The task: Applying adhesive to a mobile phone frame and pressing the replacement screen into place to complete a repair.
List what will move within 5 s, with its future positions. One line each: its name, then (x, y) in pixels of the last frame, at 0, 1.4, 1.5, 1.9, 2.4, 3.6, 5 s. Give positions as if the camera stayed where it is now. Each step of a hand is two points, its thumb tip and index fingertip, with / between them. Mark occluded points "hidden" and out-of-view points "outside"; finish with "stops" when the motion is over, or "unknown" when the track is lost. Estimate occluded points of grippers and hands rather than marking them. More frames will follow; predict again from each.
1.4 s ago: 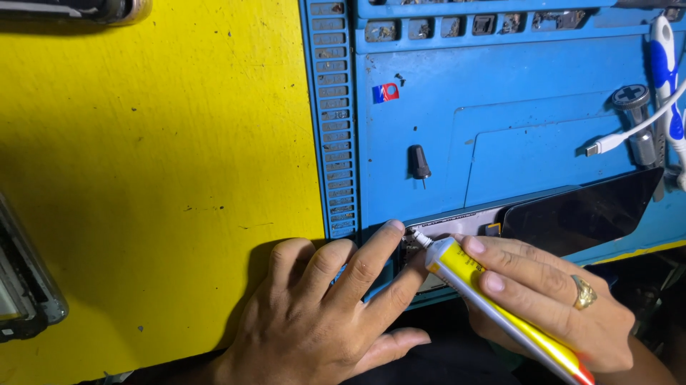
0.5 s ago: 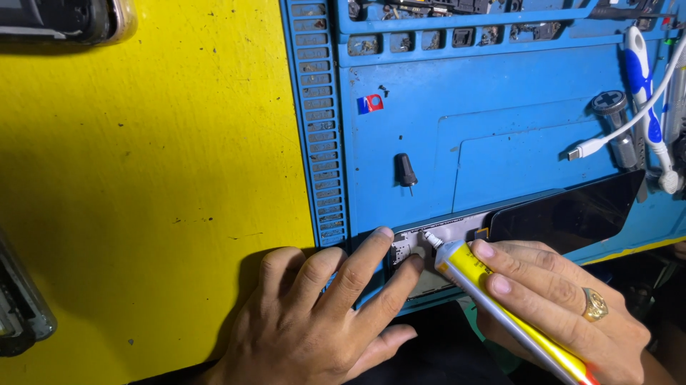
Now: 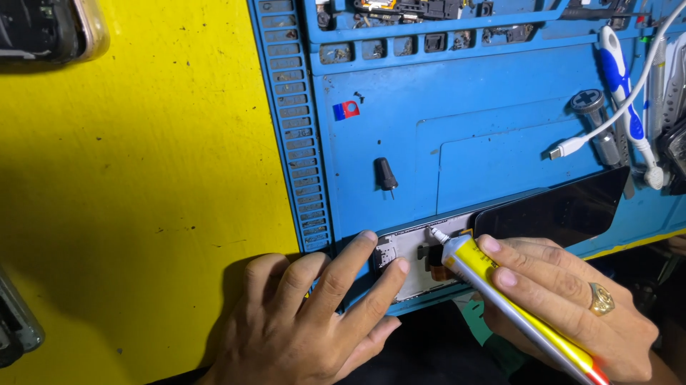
yellow T-7000 glue tube: (521, 311) outside outside outside hidden (562, 258) (587, 262)
phone frame: (429, 255) (462, 236) stops
black replacement screen: (553, 214) (553, 214) (553, 214) (595, 232) (586, 260) outside (339, 372)
left hand: (403, 311)/(400, 265) (399, 338)/(431, 263) (442, 348)/(471, 269) (580, 279)/(669, 223) (595, 332)/(668, 263) outside/(404, 318) outside/(373, 307)
right hand: (487, 329)/(487, 260) outside outside outside unknown

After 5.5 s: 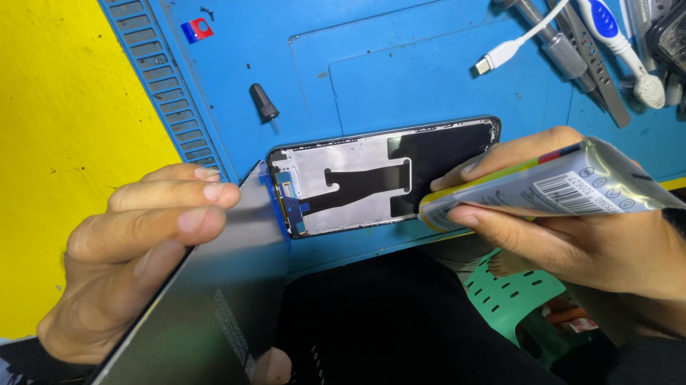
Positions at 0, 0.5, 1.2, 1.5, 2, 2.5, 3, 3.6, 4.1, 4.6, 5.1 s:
yellow T-7000 glue tube: (541, 188) (573, 189) (615, 185) (629, 183) (643, 187) (650, 186) (661, 166) (529, 183) (498, 177) (511, 190) (561, 187)
black replacement screen: (214, 294) (223, 283) (216, 262) (215, 258) (213, 259) (214, 260) (218, 260) (177, 374) (172, 374) (181, 362) (218, 324)
left hand: (199, 280)/(189, 236) (149, 282)/(176, 251) (118, 267)/(158, 229) (125, 279)/(150, 234) (118, 292)/(143, 237) (118, 289)/(146, 236) (123, 273)/(156, 234) (293, 377)/(183, 252) (291, 375)/(189, 257) (293, 373)/(196, 252) (203, 267)/(206, 260)
right hand: (468, 216)/(456, 193) (499, 215)/(490, 176) (533, 207)/(531, 168) (543, 209)/(548, 151) (549, 210)/(558, 150) (549, 207)/(566, 137) (563, 181)/(587, 118) (443, 179)/(461, 136) (418, 174)/(434, 134) (430, 178)/(453, 150) (471, 172)/(497, 148)

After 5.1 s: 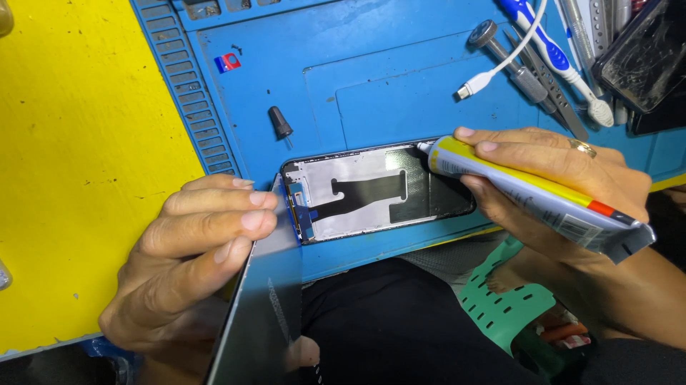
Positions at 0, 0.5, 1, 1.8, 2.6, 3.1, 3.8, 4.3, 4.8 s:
yellow T-7000 glue tube: (531, 191) (566, 193) (595, 194) (603, 209) (581, 222) (675, 202) (620, 218) (621, 222) (620, 230)
black replacement screen: (263, 297) (257, 287) (250, 285) (247, 276) (263, 271) (371, 287) (377, 286) (372, 278) (365, 282)
left hand: (234, 263)/(244, 251) (317, 350)/(237, 242) (220, 276)/(235, 245) (201, 269)/(229, 242) (228, 269)/(249, 241) (419, 302)/(357, 213) (417, 283)/(354, 206) (412, 298)/(353, 209) (406, 291)/(347, 212)
right hand: (458, 182)/(477, 161) (490, 177)/(510, 155) (527, 178)/(540, 139) (527, 187)/(551, 158) (518, 207)/(539, 185) (599, 208)/(604, 176) (545, 211)/(555, 183) (543, 218)/(554, 189) (541, 225)/(548, 199)

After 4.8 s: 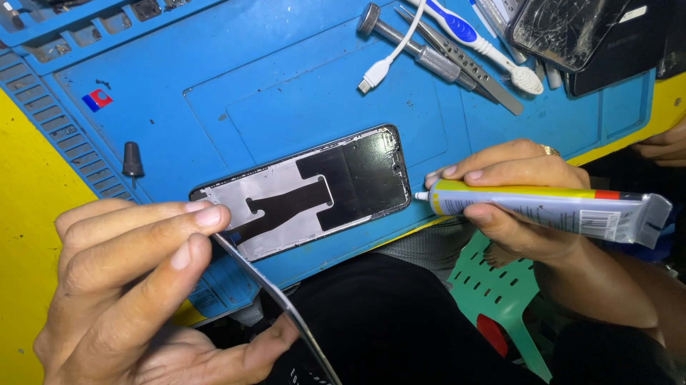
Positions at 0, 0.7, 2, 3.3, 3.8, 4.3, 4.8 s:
yellow T-7000 glue tube: (544, 209) (536, 218) (571, 110) outside (135, 197) (144, 203) (148, 192)
black glue cap with pin: (132, 159) (132, 159) (132, 159) hidden (200, 156) (204, 158) (196, 173)
black replacement screen: (270, 305) (282, 306) (331, 169) (266, 228) stops
left hand: (307, 311)/(196, 247) (318, 298)/(204, 238) (352, 215)/(312, 84) outside (141, 220)/(17, 193) (147, 218)/(30, 183) (147, 209)/(39, 174)
right hand: (467, 213)/(471, 183) (463, 222)/(466, 190) (615, 126)/(557, 79) (65, 153)/outside (157, 190)/(98, 142) (167, 201)/(122, 148) (159, 220)/(130, 183)

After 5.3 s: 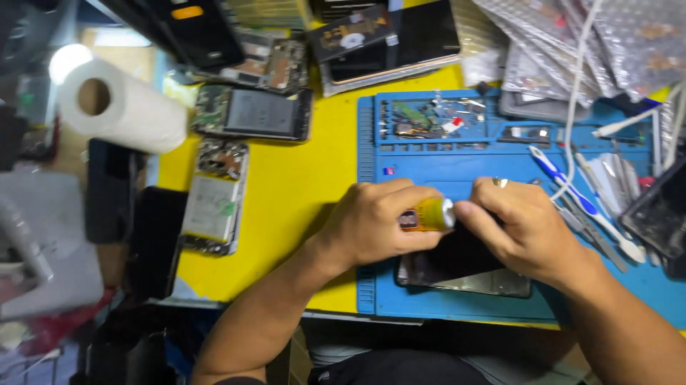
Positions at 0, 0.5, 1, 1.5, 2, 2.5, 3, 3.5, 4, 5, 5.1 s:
yellow T-7000 glue tube: (420, 216) (419, 200) (428, 172) stops
black glue cap with pin: (462, 203) (456, 198) (482, 165) stops
phone frame: (472, 280) (472, 280) (472, 280) (457, 286) (459, 278) (453, 284) (442, 287) (494, 287) (492, 286) (488, 290) (486, 291)
black replacement screen: (456, 259) (456, 259) (456, 259) (459, 252) (512, 279) (513, 277) (516, 274) (518, 273) (515, 273) (508, 274) (505, 276)
left hand: (438, 229)/(438, 198) (434, 218)/(433, 184) (410, 289)/(401, 211) (410, 292)/(405, 227) (460, 317)/(454, 230) (474, 333)/(479, 231) (472, 331)/(477, 230) (472, 329)/(476, 232) (472, 328)/(474, 231) (462, 329)/(466, 235) (458, 328)/(462, 237)
right hand: (461, 209)/(475, 217) (463, 194)/(470, 213) (502, 229)/(505, 189) (486, 285)/(456, 230) (522, 317)/(516, 264) (518, 316)/(517, 263) (515, 319)/(509, 262) (513, 314)/(507, 261) (510, 315)/(504, 261) (506, 311)/(497, 262) (505, 310)/(497, 262)

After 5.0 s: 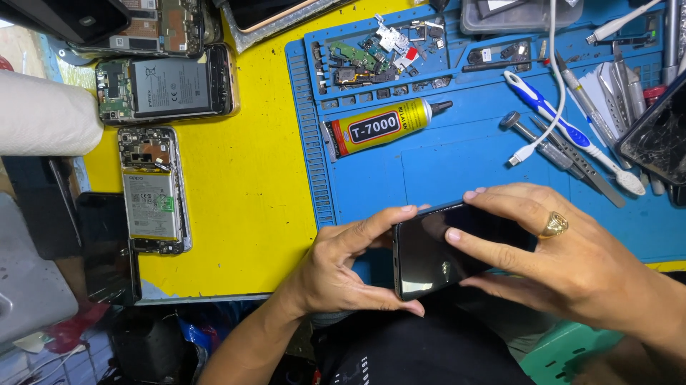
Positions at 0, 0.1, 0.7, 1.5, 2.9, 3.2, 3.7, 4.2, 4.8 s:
phone frame: (461, 250) (459, 251) (446, 231) (448, 228) (439, 238) (435, 233) (439, 227) (446, 232) (439, 225)
black replacement screen: (464, 248) (461, 250) (445, 241) (447, 237) (433, 240) (429, 234) (433, 228) (446, 233) (439, 224)
left hand: (416, 315)/(409, 211) (412, 314)/(407, 211) (404, 263)/(402, 219) (402, 260)/(398, 224) (361, 248)/(356, 213) (357, 235)/(357, 204) (363, 229)/(363, 195) (393, 243)/(391, 207) (394, 237)/(390, 204)
right hand: (472, 281)/(451, 234) (471, 280)/(451, 234) (475, 265)/(431, 242) (470, 259)/(429, 241) (535, 221)/(510, 190) (522, 242)/(502, 171) (525, 240)/(503, 164) (514, 239)/(506, 198) (505, 226)/(504, 183)

